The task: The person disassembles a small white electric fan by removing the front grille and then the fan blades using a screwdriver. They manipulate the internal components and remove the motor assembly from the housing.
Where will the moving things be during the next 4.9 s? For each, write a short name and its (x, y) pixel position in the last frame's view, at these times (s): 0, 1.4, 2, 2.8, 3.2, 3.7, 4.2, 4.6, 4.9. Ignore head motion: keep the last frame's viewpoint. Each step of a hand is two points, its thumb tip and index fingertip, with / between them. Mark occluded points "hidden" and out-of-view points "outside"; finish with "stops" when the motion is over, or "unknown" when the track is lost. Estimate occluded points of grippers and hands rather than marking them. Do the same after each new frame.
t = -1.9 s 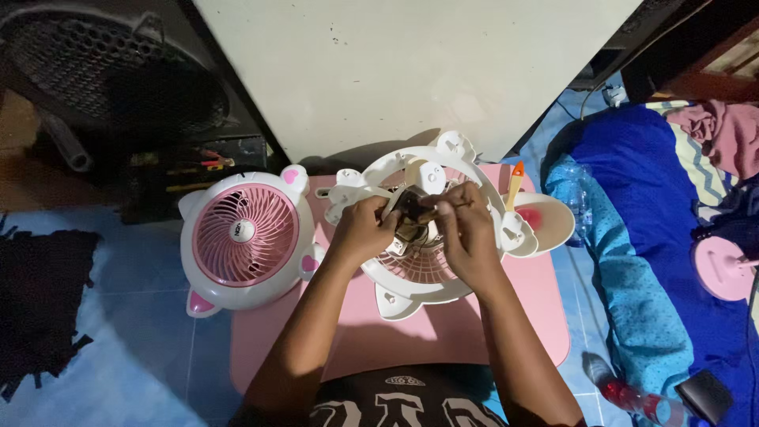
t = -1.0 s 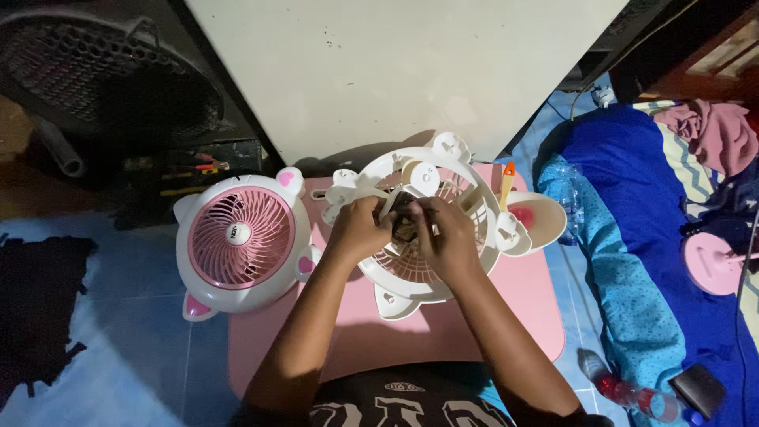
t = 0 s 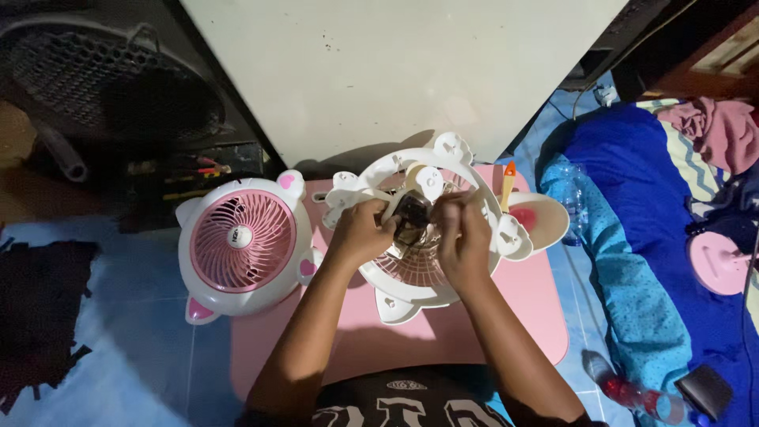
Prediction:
right hand: (451, 202)/(442, 202) (444, 222)/(448, 222) (442, 225)/(448, 223) (439, 228)/(444, 224) (445, 226)/(450, 223) (442, 229)/(445, 227) (434, 229)/(439, 226) (458, 217)/(461, 216) (541, 206)/(541, 208)

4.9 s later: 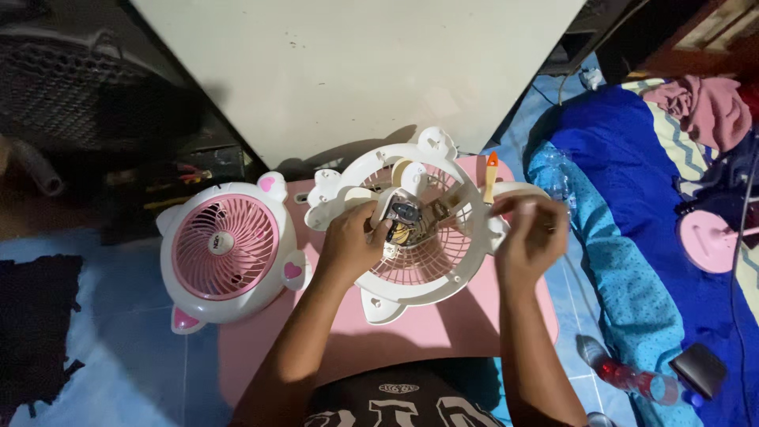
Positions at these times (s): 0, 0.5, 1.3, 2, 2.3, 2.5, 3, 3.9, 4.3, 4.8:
orange-tipped wooden paintbrush: (490, 181) (490, 181) (490, 181) (490, 181) (490, 181) (490, 181) (490, 181) (507, 175) (475, 159) (445, 186)
thin dark metal tool: hidden hidden (572, 200) (566, 198) (559, 207) (558, 210) hidden hidden hidden hidden
left hand: (388, 224)/(377, 207) (384, 219)/(374, 202) (373, 214)/(368, 204) (373, 214)/(368, 203) (375, 214)/(369, 204) (376, 215)/(369, 203) (380, 214)/(370, 202) (371, 214)/(371, 200) (385, 233)/(377, 198) (410, 254)/(380, 198)
right hand: (523, 199)/(523, 201) (550, 191)/(566, 195) (556, 211)/(570, 206) (549, 211)/(561, 201) (551, 207)/(565, 200) (551, 203)/(565, 197) (507, 219)/(512, 204) (531, 133)/(547, 146) (509, 141)/(507, 138) (457, 175)/(453, 173)

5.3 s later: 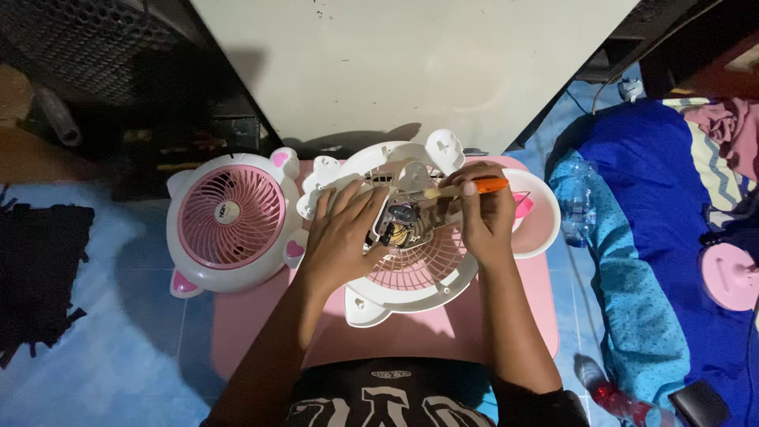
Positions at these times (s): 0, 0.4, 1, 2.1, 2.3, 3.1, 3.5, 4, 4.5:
orange-tipped wooden paintbrush: (453, 191) (454, 191) (460, 186) (435, 202) (437, 205) (435, 198) (447, 199) (446, 203) (440, 217)
right hand: (467, 181)/(462, 179) (468, 178)/(470, 178) (473, 166)/(465, 174) (437, 193)/(440, 195) (438, 198)/(442, 200) (431, 197)/(435, 194) (454, 188)/(453, 191) (461, 196)/(456, 197) (445, 209)/(445, 213)

